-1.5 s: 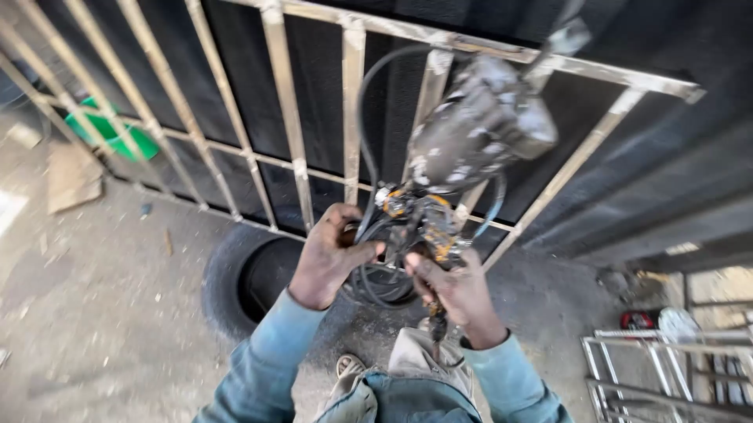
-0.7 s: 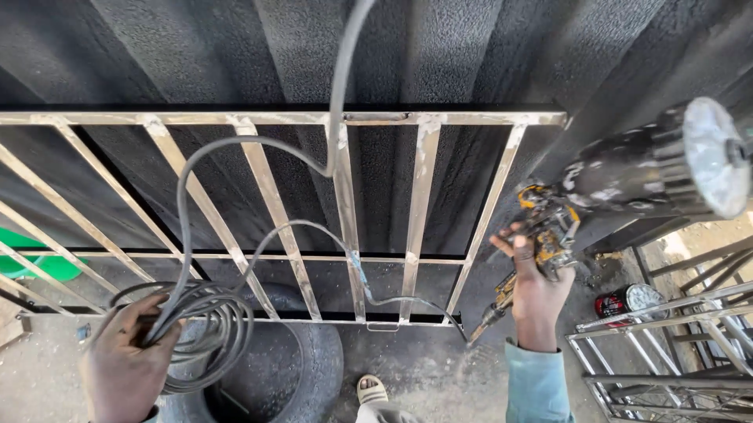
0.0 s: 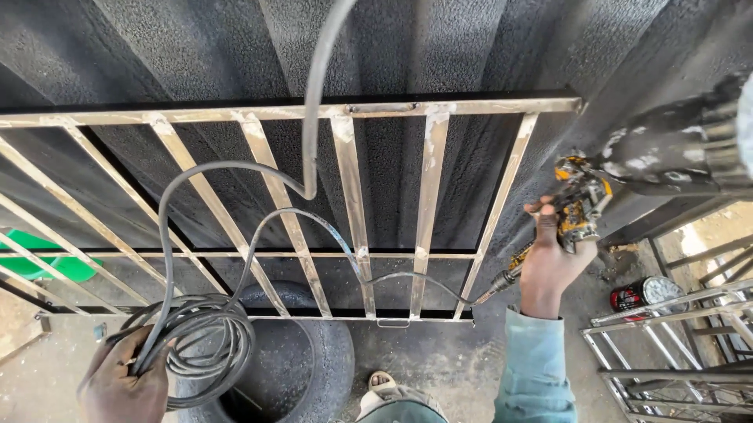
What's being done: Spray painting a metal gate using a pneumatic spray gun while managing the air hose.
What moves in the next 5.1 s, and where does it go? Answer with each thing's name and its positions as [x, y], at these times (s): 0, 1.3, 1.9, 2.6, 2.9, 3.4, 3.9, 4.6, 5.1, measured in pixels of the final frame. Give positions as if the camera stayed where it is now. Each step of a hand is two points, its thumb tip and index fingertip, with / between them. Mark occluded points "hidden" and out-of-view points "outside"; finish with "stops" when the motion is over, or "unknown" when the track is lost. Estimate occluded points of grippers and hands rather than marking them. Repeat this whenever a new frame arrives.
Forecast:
paint spray gun with black cup: [600, 174] [566, 184] [543, 175] [604, 193] [582, 194] [535, 246] [511, 292] [589, 219] [599, 234]
coiled grey air hose: [191, 335] [216, 351] [207, 357] [210, 356] [213, 364] [217, 372] [234, 376] [242, 347] [269, 313]
left hand: [167, 339]/[149, 329] [170, 359]/[155, 350] [148, 367]/[138, 362] [157, 363]/[145, 351] [158, 373]/[145, 358] [165, 380]/[151, 367] [189, 376]/[180, 359] [194, 344]/[188, 336] [222, 305]/[219, 300]
right hand: [546, 203]/[553, 196] [516, 219]/[521, 215] [503, 222]/[507, 213] [547, 224]/[569, 215] [544, 217]/[559, 206] [494, 272]/[500, 265] [481, 311]/[480, 310] [543, 243]/[550, 235] [540, 254]/[543, 253]

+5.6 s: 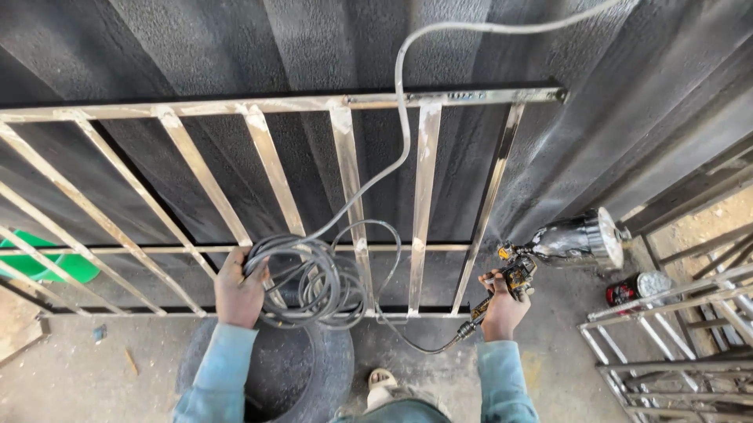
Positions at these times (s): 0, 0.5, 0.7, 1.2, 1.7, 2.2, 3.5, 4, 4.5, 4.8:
paint spray gun with black cup: [532, 250] [513, 292] [506, 300] [526, 287] [498, 298] [478, 307] [487, 324] [490, 328] [479, 337] [490, 321]
coiled grey air hose: [304, 280] [348, 280] [366, 286] [376, 303] [360, 321] [371, 302] [388, 317] [391, 320] [386, 328] [382, 324]
left hand: [263, 258]/[263, 253] [316, 261]/[314, 257] [340, 266]/[335, 263] [366, 285]/[353, 276] [350, 299]/[336, 294] [350, 296]/[341, 295] [367, 312]/[362, 303] [371, 314]/[366, 306] [368, 325]/[362, 314] [364, 320]/[358, 307]
right hand: [499, 275]/[496, 276] [486, 308]/[486, 308] [482, 316]/[482, 317] [494, 308]/[493, 307] [474, 328]/[474, 326] [451, 318]/[449, 321] [465, 334]/[474, 348] [469, 338]/[470, 339] [459, 344]/[460, 344] [470, 329]/[471, 332]

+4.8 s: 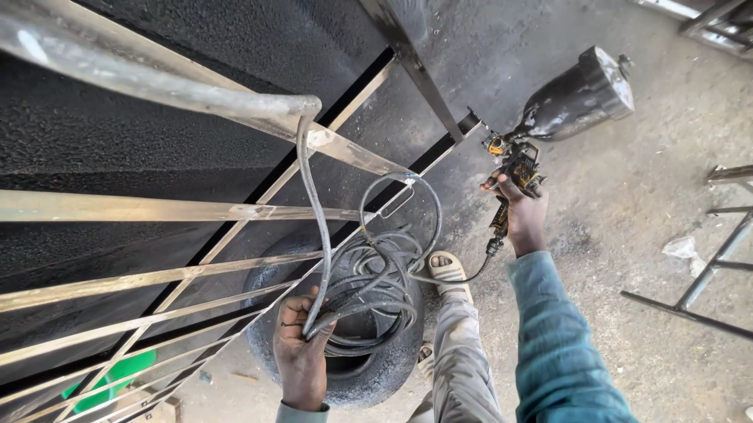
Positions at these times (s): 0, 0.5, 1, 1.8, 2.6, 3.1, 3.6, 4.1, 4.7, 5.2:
paint spray gun with black cup: [519, 136] [515, 150] [513, 131] [490, 164] hidden hidden hidden [584, 30] outside [557, 124]
coiled grey air hose: [365, 294] [367, 295] [350, 304] [315, 335] outside outside outside outside outside [329, 347]
left hand: [333, 319]/[314, 303] [338, 323]/[319, 312] [320, 332]/[297, 318] [287, 368]/[264, 356] outside outside outside outside outside [272, 382]/[245, 372]
right hand: [496, 175]/[500, 173] [495, 180]/[513, 181] [484, 182]/[481, 182] [461, 210]/[474, 211] [351, 330]/[394, 234] unknown

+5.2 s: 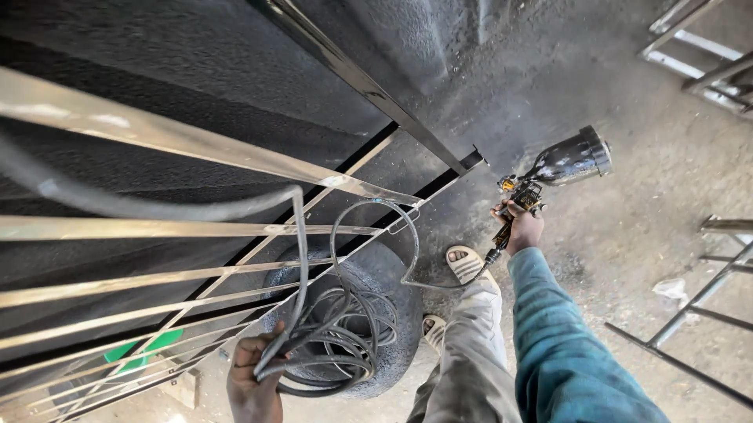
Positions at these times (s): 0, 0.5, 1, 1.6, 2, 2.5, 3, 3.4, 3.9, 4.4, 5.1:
paint spray gun with black cup: [532, 180] [511, 195] [511, 207] [455, 243] [473, 229] [471, 233] [450, 255] [495, 235] [459, 252] [445, 269] [444, 258]
coiled grey air hose: [329, 338] [339, 335] [332, 335] [317, 361] [321, 355] [321, 350] [322, 358] [324, 351] [318, 354] [293, 370] [292, 368]
left hand: [289, 358]/[271, 349] [292, 369]/[276, 355] [273, 369]/[278, 344] [267, 382]/[269, 371] [285, 382]/[274, 368] [291, 363]/[277, 353] [293, 370]/[279, 359] [298, 366]/[284, 354] [293, 370]/[277, 360] [267, 386]/[252, 378] [270, 383]/[253, 373]
right hand: [508, 205]/[511, 202] [487, 216]/[491, 213] [486, 221]/[489, 221] [438, 262]/[436, 260] [454, 247]/[456, 244] [450, 251]/[453, 246] [434, 276]/[436, 270] [470, 251]/[474, 247] [439, 273]/[448, 270] [423, 305]/[424, 294] [422, 286]/[447, 290]

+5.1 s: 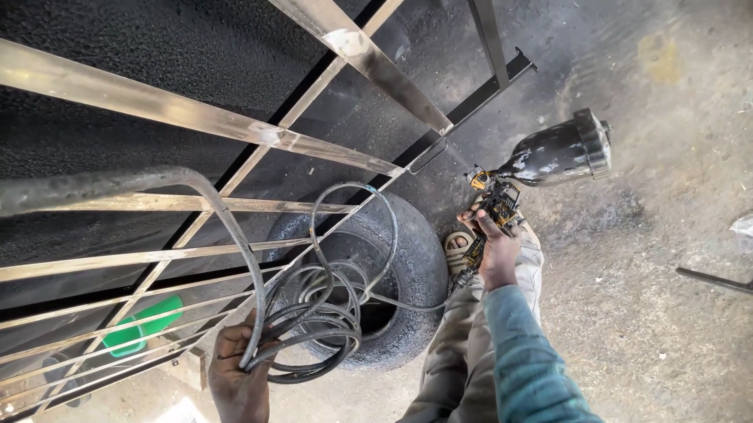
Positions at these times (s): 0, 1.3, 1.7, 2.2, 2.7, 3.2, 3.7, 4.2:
paint spray gun with black cup: [506, 174] [512, 138] [519, 165] [527, 153] [543, 112] [551, 92] [548, 107] [515, 123]
coiled grey air hose: [308, 323] [310, 320] [327, 315] [338, 311] [340, 313] [330, 313] [333, 319] [310, 319]
left hand: [280, 343]/[256, 331] [277, 343]/[256, 330] [300, 339]/[277, 324] [313, 332]/[291, 318] [311, 334]/[289, 320] [306, 338]/[282, 327] [309, 343]/[285, 330] [282, 344]/[258, 331]
right hand: [479, 211]/[506, 222] [478, 200]/[484, 176] [487, 207]/[492, 200] [500, 188]/[504, 182] [516, 176]/[518, 172] [529, 165]/[525, 143] [528, 159]/[531, 150] [474, 198]/[476, 176]

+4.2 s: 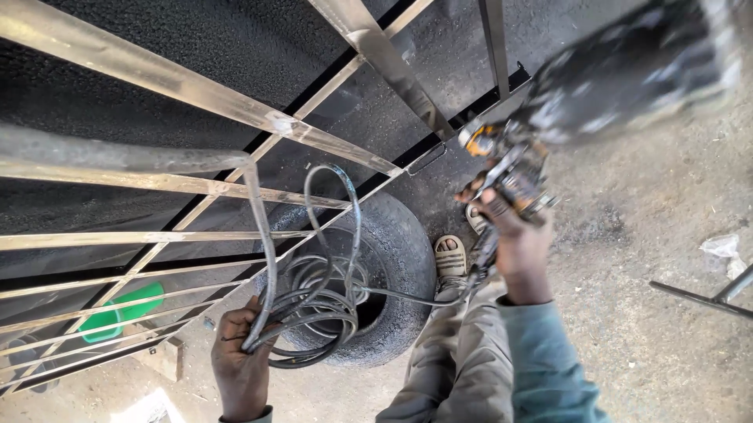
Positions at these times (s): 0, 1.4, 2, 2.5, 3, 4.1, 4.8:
paint spray gun with black cup: [524, 132] [402, 196] [415, 178] [499, 85] [542, 60] [578, 11] hidden
coiled grey air hose: [308, 308] [286, 325] [295, 330] [273, 319] [272, 324] [244, 371] [227, 376]
left hand: [280, 331]/[257, 317] [266, 344]/[248, 337] [279, 343]/[260, 333] [225, 342]/[207, 332] [225, 347]/[204, 336] [200, 383]/[175, 379] [110, 400]/[102, 412]
right hand: [480, 199]/[482, 178] [437, 224]/[428, 191] [442, 220]/[441, 184] [460, 166]/[464, 149] [491, 148]/[486, 142] [526, 148]/[523, 144] unknown

